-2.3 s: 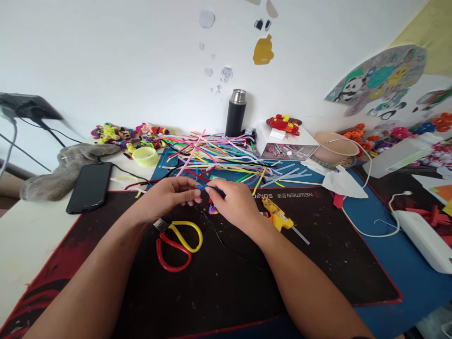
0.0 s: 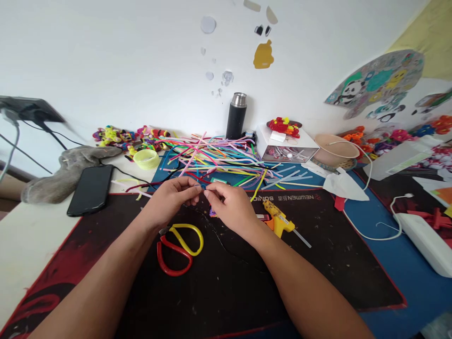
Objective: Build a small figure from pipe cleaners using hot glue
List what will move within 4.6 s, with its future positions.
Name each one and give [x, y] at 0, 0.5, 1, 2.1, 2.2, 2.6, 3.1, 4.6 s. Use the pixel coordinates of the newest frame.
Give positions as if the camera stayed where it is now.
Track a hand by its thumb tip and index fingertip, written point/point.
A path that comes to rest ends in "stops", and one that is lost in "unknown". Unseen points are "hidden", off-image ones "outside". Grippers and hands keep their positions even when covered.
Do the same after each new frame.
left hand: [207, 187]/[199, 196] [205, 188]/[200, 192] [205, 188]/[198, 191] [207, 184]/[199, 195] [205, 185]/[198, 196] [206, 186]/[197, 196] [202, 177]/[196, 191] [205, 188]/[199, 195]

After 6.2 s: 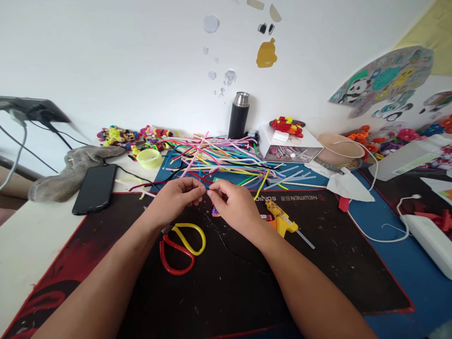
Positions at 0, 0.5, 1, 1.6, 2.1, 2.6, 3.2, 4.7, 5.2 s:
left hand: [213, 190]/[203, 196] [213, 187]/[204, 195] [211, 183]/[204, 195] [209, 185]/[205, 197] [212, 188]/[204, 196] [208, 186]/[202, 192] [207, 180]/[202, 191] [207, 185]/[204, 184] [205, 180]/[203, 189]

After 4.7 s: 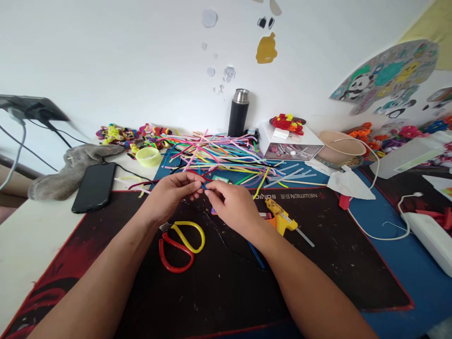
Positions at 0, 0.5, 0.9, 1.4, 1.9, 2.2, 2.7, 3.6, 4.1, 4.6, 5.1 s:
left hand: [205, 183]/[203, 182] [203, 178]/[202, 187] [208, 185]/[202, 192] [206, 183]/[200, 192] [207, 184]/[200, 191] [209, 185]/[201, 190] [206, 184]/[202, 187] [204, 181]/[201, 186] [205, 183]/[201, 189] stops

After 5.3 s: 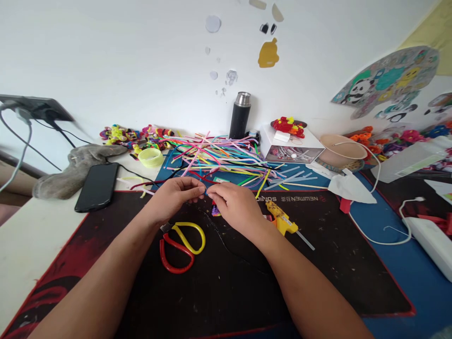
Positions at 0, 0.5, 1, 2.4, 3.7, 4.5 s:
left hand: [209, 188]/[205, 192] [209, 188]/[204, 192] [210, 191]/[205, 194] [211, 194]/[206, 198] [214, 196]/[208, 200] [210, 193]/[204, 197]

